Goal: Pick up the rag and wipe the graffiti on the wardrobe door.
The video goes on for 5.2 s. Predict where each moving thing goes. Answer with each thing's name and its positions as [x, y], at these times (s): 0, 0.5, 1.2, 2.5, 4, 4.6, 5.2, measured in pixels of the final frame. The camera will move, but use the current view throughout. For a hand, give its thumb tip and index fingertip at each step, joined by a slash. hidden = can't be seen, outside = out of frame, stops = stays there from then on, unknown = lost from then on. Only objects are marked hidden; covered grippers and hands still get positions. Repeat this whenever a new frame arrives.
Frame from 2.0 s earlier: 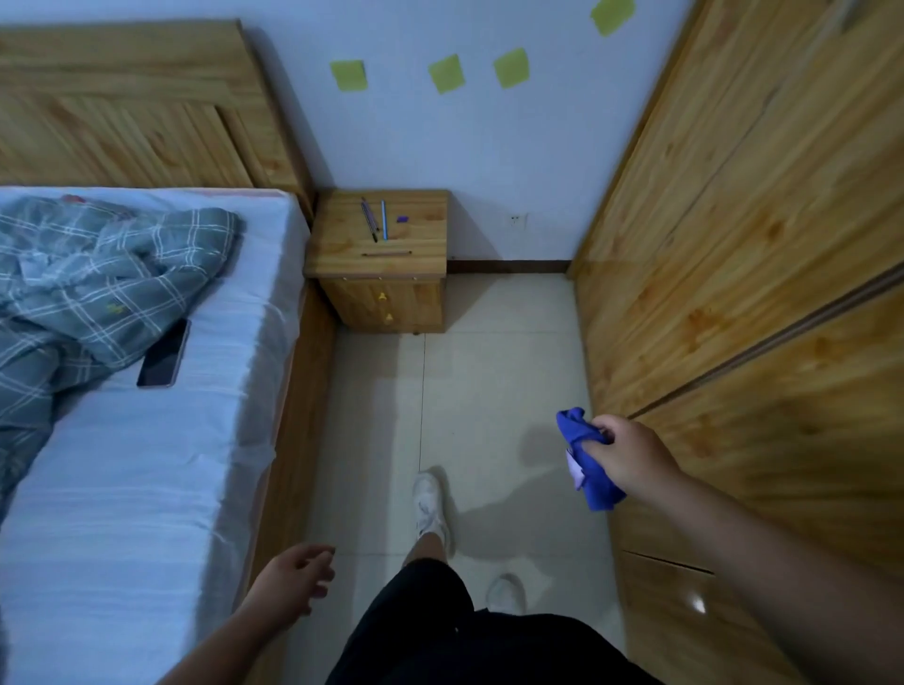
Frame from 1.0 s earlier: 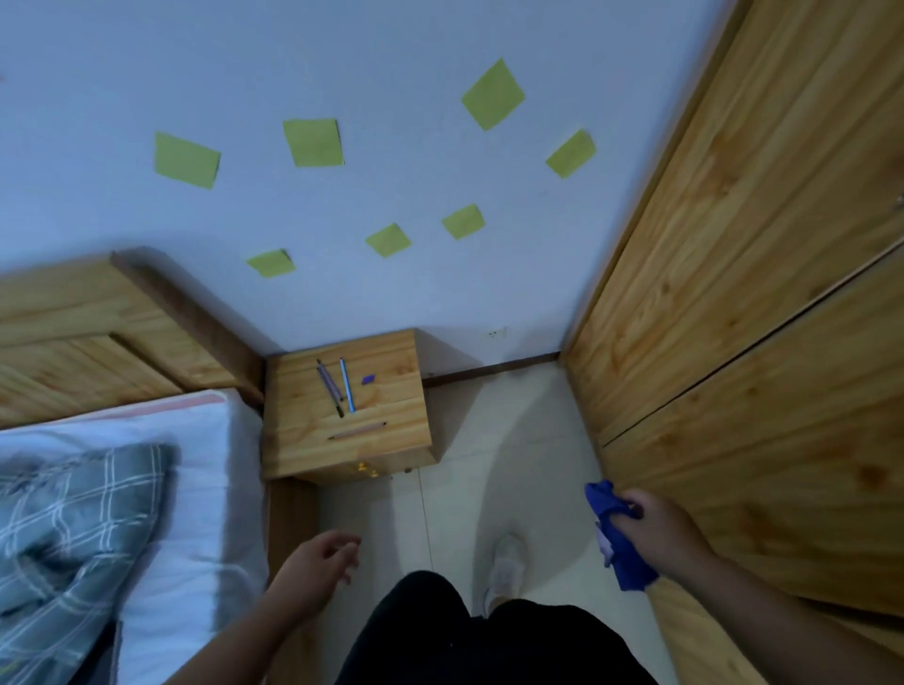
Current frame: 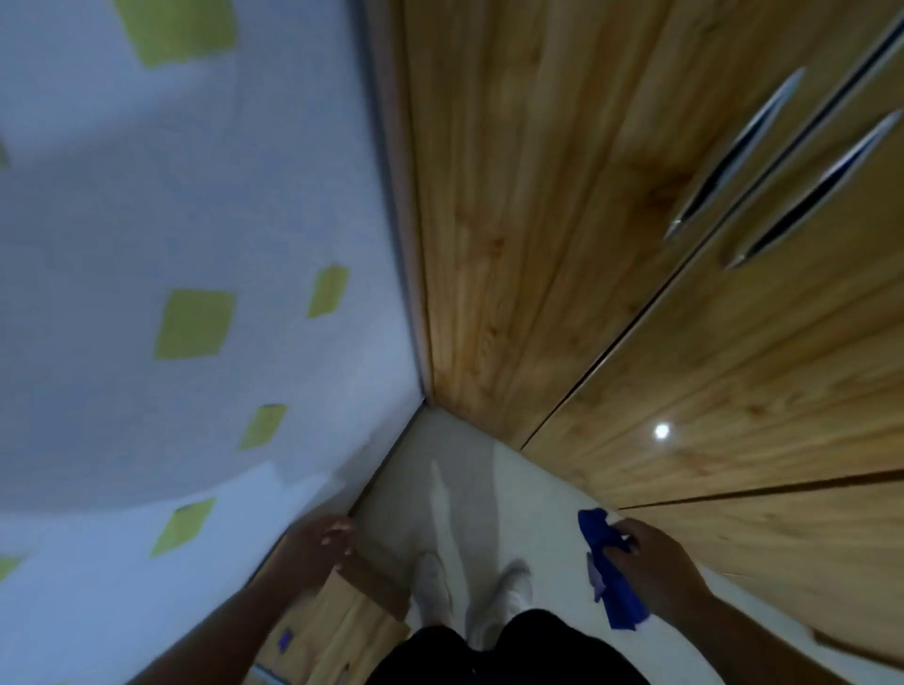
blue rag: [610, 569] [631, 456] hidden hidden hidden outside hidden
left hand: [333, 546]/[346, 542] [406, 424]/[422, 424] unknown
right hand: [609, 552]/[605, 544] [624, 446]/[621, 439] unknown

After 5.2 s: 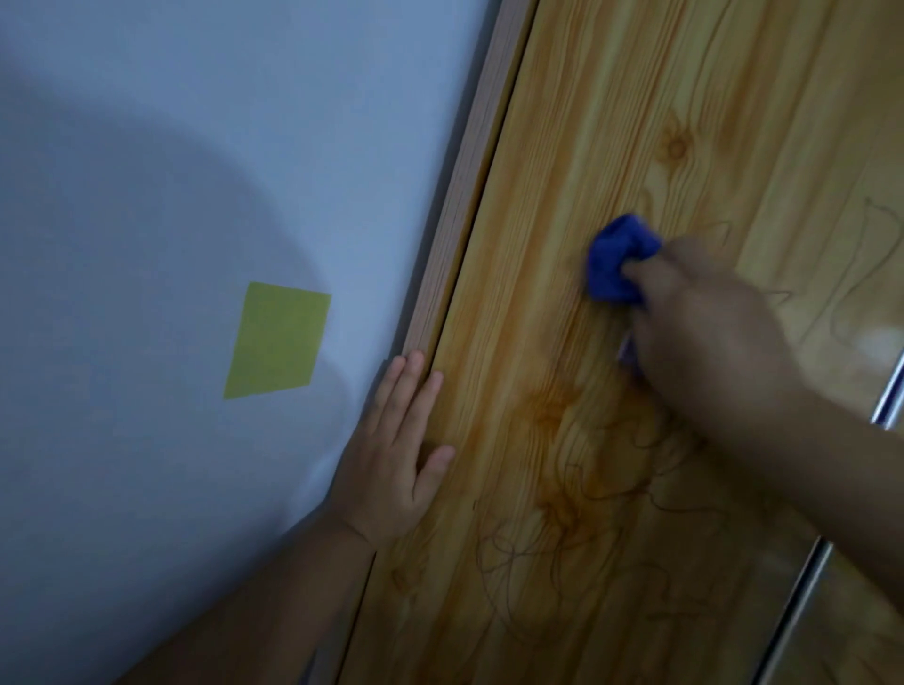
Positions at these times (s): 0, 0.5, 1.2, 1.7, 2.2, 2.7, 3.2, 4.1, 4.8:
blue rag: [619, 264] [472, 539] [719, 218] [542, 505] [751, 168] [544, 505] [844, 208] [638, 520] [855, 218]
left hand: [447, 432]/[434, 366] [457, 434]/[454, 372] [585, 340]/[591, 277] [585, 332]/[591, 277] [574, 332]/[592, 276] [573, 331]/[591, 276] [660, 344]/[678, 276] [658, 339]/[668, 277] [652, 345]/[668, 279]
right hand: [640, 320]/[632, 281] [495, 602]/[507, 595] [735, 289]/[724, 236] [577, 536]/[580, 548] [788, 221]/[782, 171] [576, 550]/[573, 555] [871, 301]/[884, 217] [677, 572]/[668, 558] [897, 276]/[898, 233]

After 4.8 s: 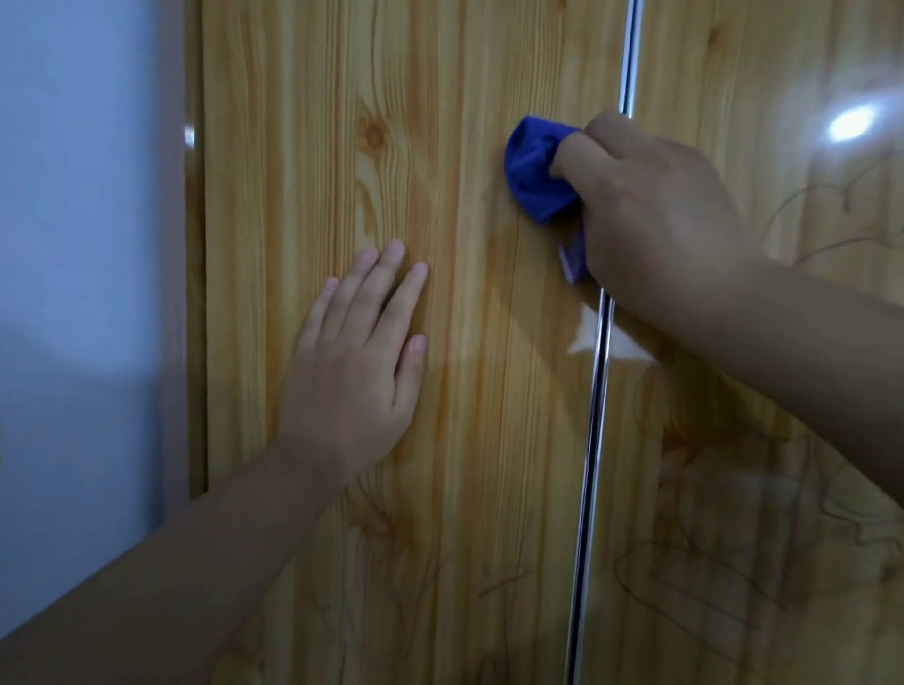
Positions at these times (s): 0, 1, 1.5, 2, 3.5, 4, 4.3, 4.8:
blue rag: [540, 169] outside [297, 605] [273, 524] [308, 518] outside outside [525, 396]
left hand: [409, 330]/[407, 260] [238, 538]/[265, 439] [323, 680]/[253, 580] outside/[231, 590] outside/[258, 635] outside/[389, 616] [388, 667]/[403, 585] [438, 663]/[406, 566]
right hand: [586, 216]/[573, 177] outside unknown

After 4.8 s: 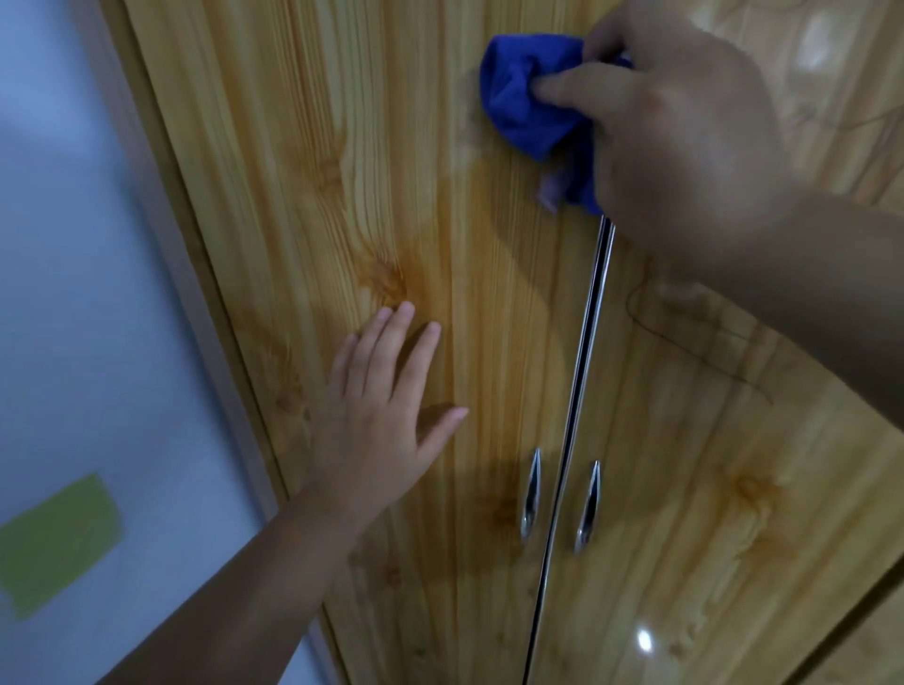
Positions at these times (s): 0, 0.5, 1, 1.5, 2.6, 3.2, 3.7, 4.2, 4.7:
blue rag: [540, 102] [459, 419] [456, 455] [526, 189] outside [616, 135] outside outside outside
left hand: [455, 398]/[420, 324] [400, 382]/[411, 318] [416, 385]/[413, 321] [497, 326]/[486, 256] outside outside outside outside outside
right hand: [553, 123]/[554, 82] [494, 435]/[480, 417] [497, 478]/[483, 467] [576, 221]/[558, 192] outside [678, 176]/[626, 169] [819, 31]/outside outside outside

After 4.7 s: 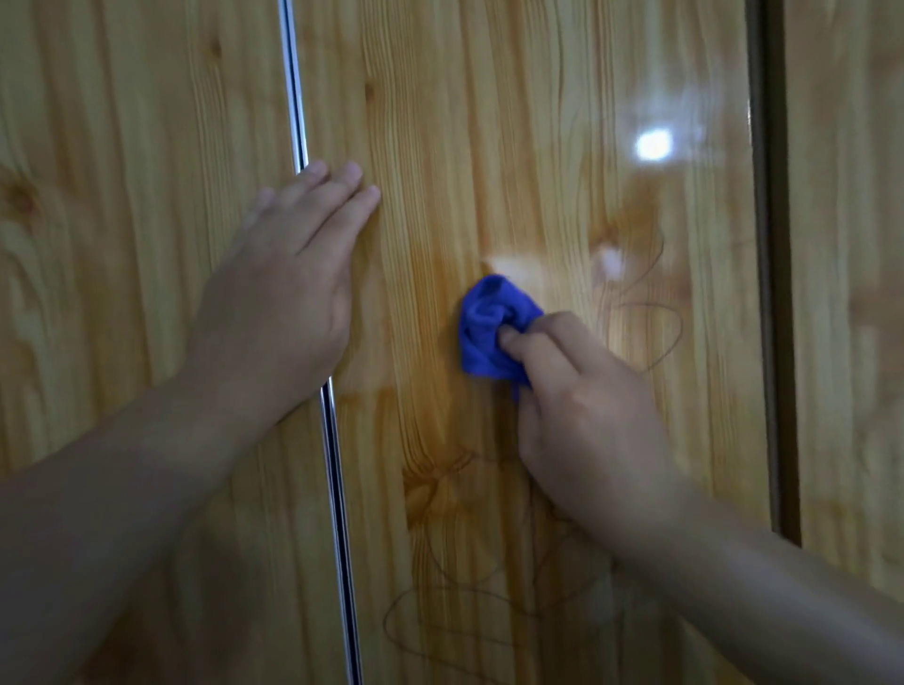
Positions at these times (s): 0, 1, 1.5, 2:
blue rag: [496, 331] [512, 390] [665, 173] [556, 310]
left hand: [332, 250]/[358, 188] [334, 251]/[356, 186] [331, 254]/[353, 188] [485, 338]/[498, 272]
right hand: [539, 386]/[512, 341] [542, 444]/[531, 386] [709, 203]/[685, 164] [591, 359]/[565, 322]

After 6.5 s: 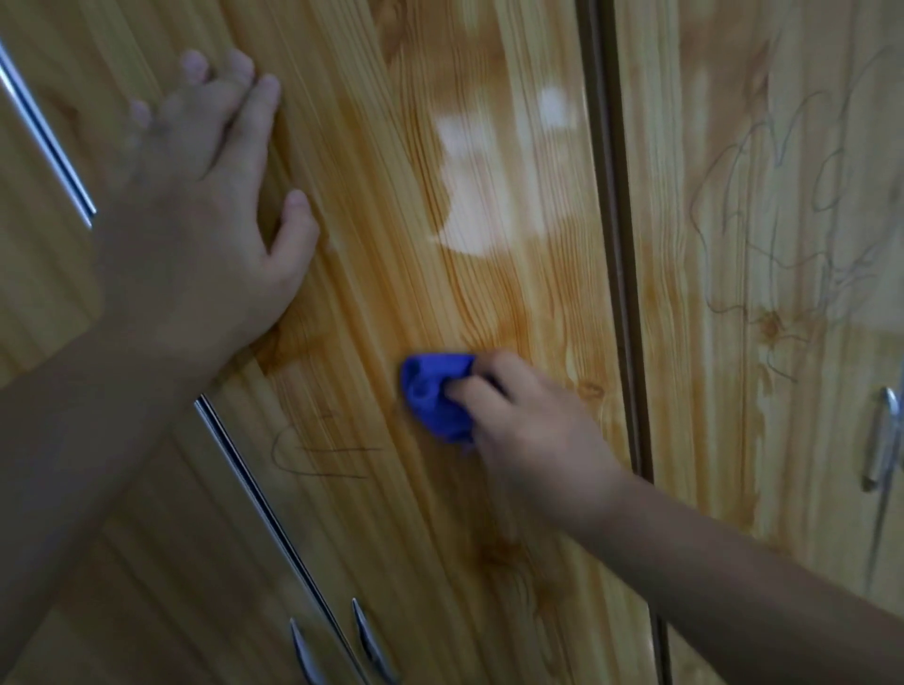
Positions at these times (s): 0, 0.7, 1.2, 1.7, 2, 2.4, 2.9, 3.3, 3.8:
blue rag: [438, 394] [361, 233] [285, 474] [303, 528] [233, 367] [238, 242] [443, 539] [478, 512] [761, 221]
left hand: [287, 189]/[239, 73] [291, 506]/[230, 425] [342, 543]/[226, 456] [345, 550]/[225, 455] [352, 557]/[222, 456] [354, 557]/[228, 455] [355, 559]/[228, 459] [396, 523]/[287, 445] [649, 299]/[610, 260]
right hand: [471, 432]/[455, 395] [410, 266]/[374, 226] [320, 480]/[300, 467] [333, 529]/[326, 520] [280, 357]/[257, 340] [299, 253]/[263, 227] [483, 536]/[452, 541] [519, 510]/[483, 505] [755, 239]/[763, 208]

